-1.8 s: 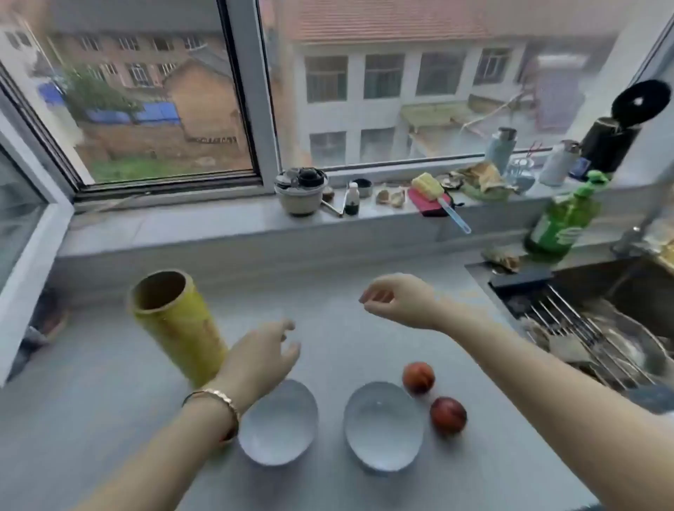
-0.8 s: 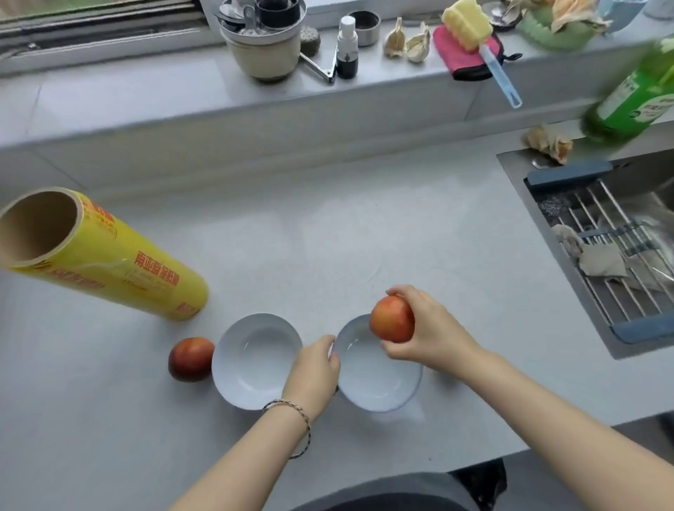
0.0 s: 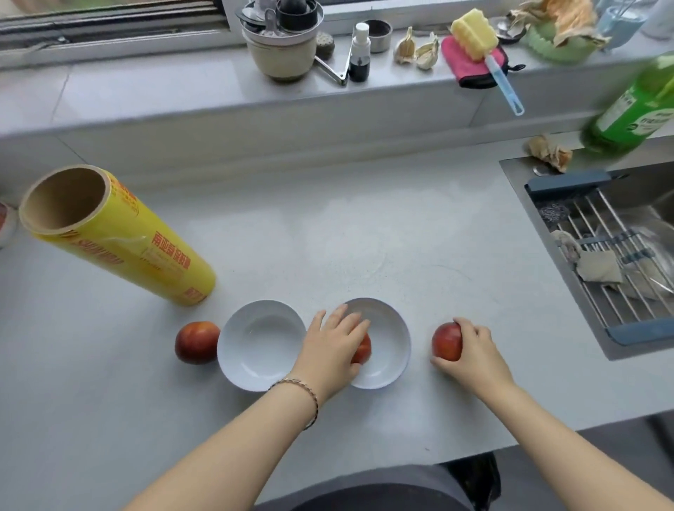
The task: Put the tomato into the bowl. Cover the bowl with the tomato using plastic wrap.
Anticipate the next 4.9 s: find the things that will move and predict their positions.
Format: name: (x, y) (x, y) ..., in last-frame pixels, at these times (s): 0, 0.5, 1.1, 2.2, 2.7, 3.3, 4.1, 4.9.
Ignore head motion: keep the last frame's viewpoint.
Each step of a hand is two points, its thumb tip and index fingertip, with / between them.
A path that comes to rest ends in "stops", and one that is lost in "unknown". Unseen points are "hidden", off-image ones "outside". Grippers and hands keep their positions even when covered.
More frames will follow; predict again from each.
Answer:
orange-red tomato: (359, 348) (354, 345) (346, 343) (369, 344) stops
dark red tomato: (448, 341) (388, 338) (371, 343) (394, 341) (402, 339) (413, 336) stops
red tomato: (197, 342) (197, 342) (197, 342) (197, 342) (197, 342) (179, 349) (280, 346) (284, 348)
yellow plastic wrap roll: (131, 241) (131, 241) (131, 241) (131, 241) (131, 241) (131, 241) (131, 241) (121, 256)
white bowl: (262, 346) (262, 346) (262, 346) (262, 346) (262, 346) (267, 346) (276, 352) (287, 360)
left hand: (348, 378)/(360, 333) (335, 376)/(350, 345) (340, 351)/(352, 316) (357, 353)/(367, 336) (236, 361)/(235, 330) (198, 362)/(171, 333) (278, 360)/(271, 314) (121, 230)/(20, 193)
right hand: (429, 358)/(451, 320) (385, 356)/(377, 307) (368, 363)/(364, 308) (394, 362)/(393, 329) (374, 344)/(365, 296) (302, 332)/(292, 302) (309, 337)/(303, 316) (172, 285)/(184, 224)

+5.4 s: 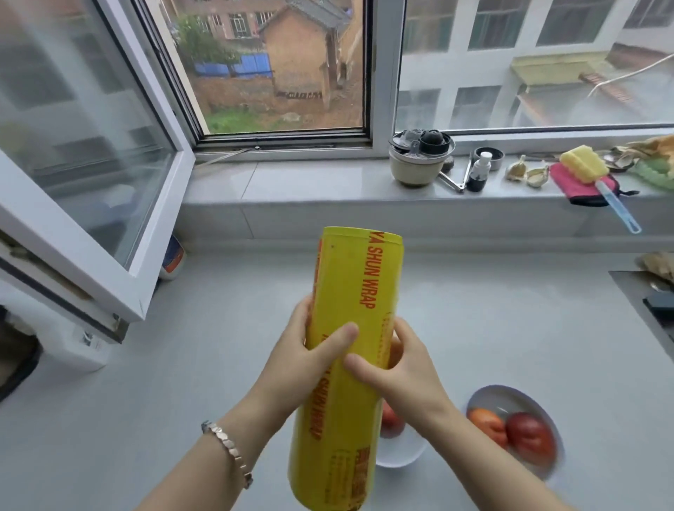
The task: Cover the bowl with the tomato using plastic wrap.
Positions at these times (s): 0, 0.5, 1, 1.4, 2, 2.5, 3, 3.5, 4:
yellow plastic wrap roll: (345, 363) (369, 430) (370, 443) (365, 458) (360, 462) (357, 465) (356, 460) (354, 446) (354, 416)
left hand: (363, 324)/(338, 292) (394, 424)/(369, 376) (399, 437)/(368, 371) (395, 463)/(360, 382) (393, 462)/(359, 393) (387, 457)/(351, 395) (398, 435)/(348, 384) (391, 421)/(338, 372) (382, 384)/(327, 355)
right hand: (334, 362)/(354, 319) (416, 355)/(422, 337) (427, 365)/(421, 365) (428, 378)/(429, 390) (409, 384)/(404, 392) (421, 378)/(423, 392) (397, 393)/(396, 406) (391, 407)/(392, 430) (381, 416)/(392, 441)

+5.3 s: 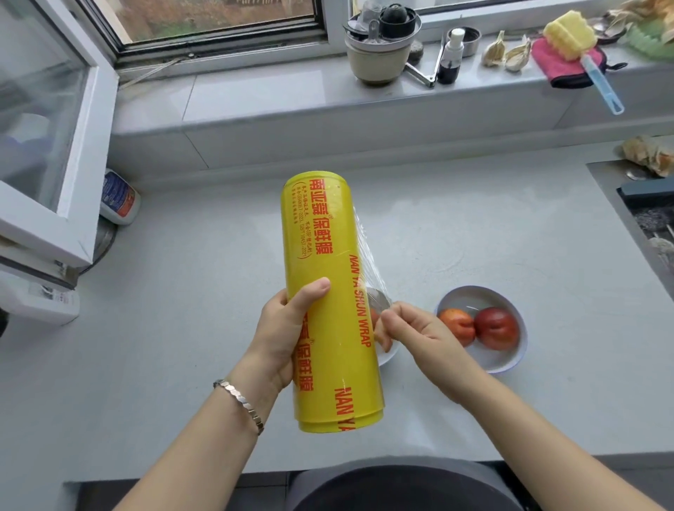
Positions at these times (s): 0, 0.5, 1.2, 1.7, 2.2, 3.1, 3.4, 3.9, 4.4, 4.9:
yellow plastic wrap roll: (330, 303) (323, 304) (331, 318) (352, 327) (349, 329) (328, 343) (327, 355) (326, 368) (326, 372) (324, 355)
clear plastic wrap sheet: (371, 279) (363, 286) (375, 328) (396, 323) (406, 328) (371, 357) (375, 344) (377, 350) (381, 349) (392, 310)
left hand: (339, 285)/(332, 283) (326, 283)/(324, 283) (353, 308)/(324, 286) (358, 312)/(350, 295) (374, 322)/(339, 278) (345, 338)/(338, 298) (346, 349)/(336, 302) (340, 363)/(335, 315) (341, 367)/(336, 321) (354, 341)/(320, 304)
right hand: (373, 307)/(381, 339) (365, 316)/(371, 354) (363, 312)/(369, 336) (382, 301)/(389, 314) (424, 301)/(428, 314) (365, 292)/(362, 304) (383, 299)/(379, 302) (382, 302)/(380, 305) (384, 295)/(384, 304) (427, 280)/(427, 287)

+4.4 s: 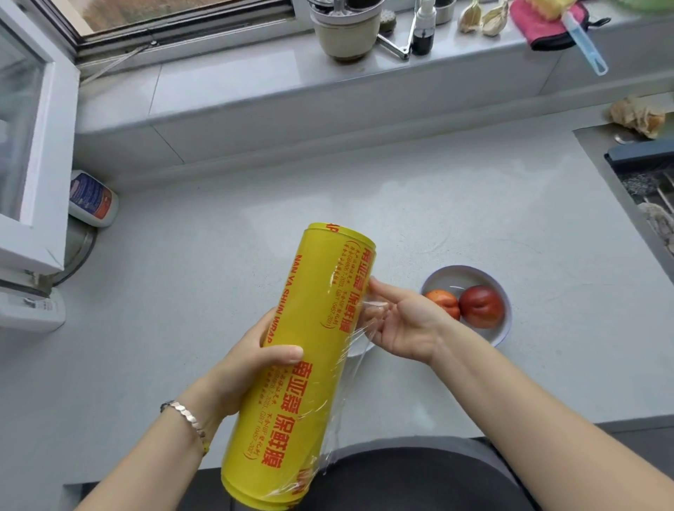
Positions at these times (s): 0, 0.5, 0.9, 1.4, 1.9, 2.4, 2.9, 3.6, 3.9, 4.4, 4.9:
yellow plastic wrap roll: (301, 365) (301, 347) (316, 311) (342, 307) (344, 308) (319, 302) (289, 301) (284, 303) stops
white bowl: (359, 333) (359, 333) (359, 333) (359, 333) (359, 333) (359, 333) (359, 333) (359, 333) (359, 333) (318, 304) (323, 312)
clear plastic wrap sheet: (359, 337) (371, 296) (368, 301) (394, 284) (395, 291) (390, 305) (357, 308) (351, 313) (345, 317) stops
left hand: (311, 359)/(315, 311) (329, 332)/(298, 295) (343, 297)/(296, 258) (387, 293)/(322, 270) (353, 301)/(337, 273) (339, 286)/(298, 271) (321, 294)/(261, 257) (314, 296)/(257, 263) (305, 298)/(247, 267) (305, 298)/(245, 268) (303, 296)/(275, 294)
right hand: (360, 282)/(359, 291) (405, 263)/(404, 270) (366, 290)/(360, 298) (408, 278)/(403, 288) (397, 281)/(395, 295) (425, 274)/(423, 285) (402, 288)/(406, 294) (390, 294)/(390, 311) (376, 295)/(388, 312) (372, 303)/(372, 291) (377, 300)/(370, 294)

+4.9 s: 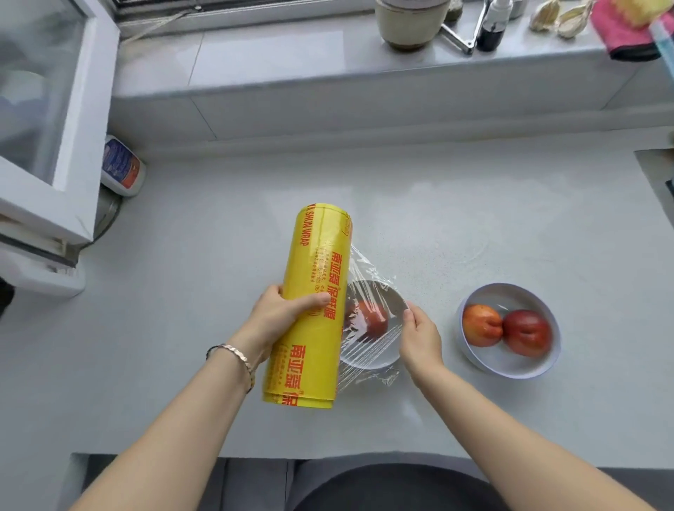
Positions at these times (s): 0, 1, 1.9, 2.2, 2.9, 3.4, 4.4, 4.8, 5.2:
red tomato: (368, 319) (390, 331) (374, 328) stops
yellow plastic wrap roll: (312, 306) (282, 346) (283, 351) (281, 351) (278, 352) (277, 352) (290, 351) stops
white bowl: (369, 325) (391, 336) (381, 334) stops
clear plastic wrap sheet: (371, 320) (373, 330) (375, 332) (368, 334) (364, 331) (367, 333) (365, 344) stops
left hand: (339, 299)/(304, 290) (303, 325)/(241, 307) (315, 269)/(324, 260) (321, 269)/(315, 278) (308, 270)/(309, 281) (308, 266)/(312, 278) (297, 289)/(260, 278) (303, 286)/(272, 281) (302, 285)/(257, 274)
right hand: (409, 309)/(400, 301) (436, 312)/(426, 307) (320, 274)/(327, 286) (328, 264)/(334, 273) (324, 270)/(324, 279) (328, 267)/(327, 279) (300, 288)/(311, 297) (317, 289)/(325, 297) (344, 293)/(328, 292)

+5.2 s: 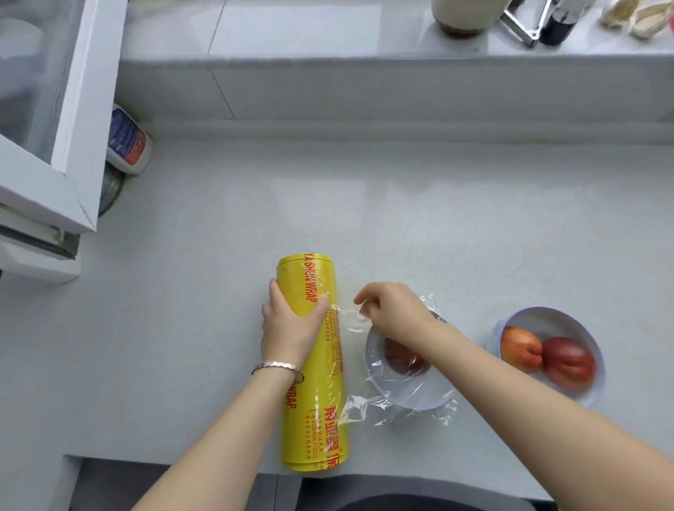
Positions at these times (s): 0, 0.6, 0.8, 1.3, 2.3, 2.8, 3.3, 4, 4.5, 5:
yellow plastic wrap roll: (312, 361) (311, 361) (309, 361) (310, 360) (310, 358) (310, 358) (310, 358) (308, 358) (306, 348) (286, 321)
clear plastic wrap sheet: (397, 363) (397, 365) (397, 364) (402, 367) (404, 366) (408, 364) (410, 366) (409, 369) (414, 366) (414, 366)
left hand: (326, 293)/(275, 275) (330, 295)/(274, 273) (327, 296)/(274, 274) (327, 295)/(274, 274) (327, 294)/(274, 274) (327, 294)/(274, 275) (329, 295)/(277, 277) (332, 360)/(281, 334) (328, 346)/(282, 325) (310, 317)/(258, 310)
right hand: (371, 305)/(353, 302) (337, 314)/(349, 330) (338, 309)/(348, 323) (343, 330)/(335, 332) (358, 355)/(339, 357) (325, 365)/(335, 368) (352, 372)/(344, 366) (323, 390)/(337, 397) (357, 389)/(357, 389) (313, 386)/(319, 360)

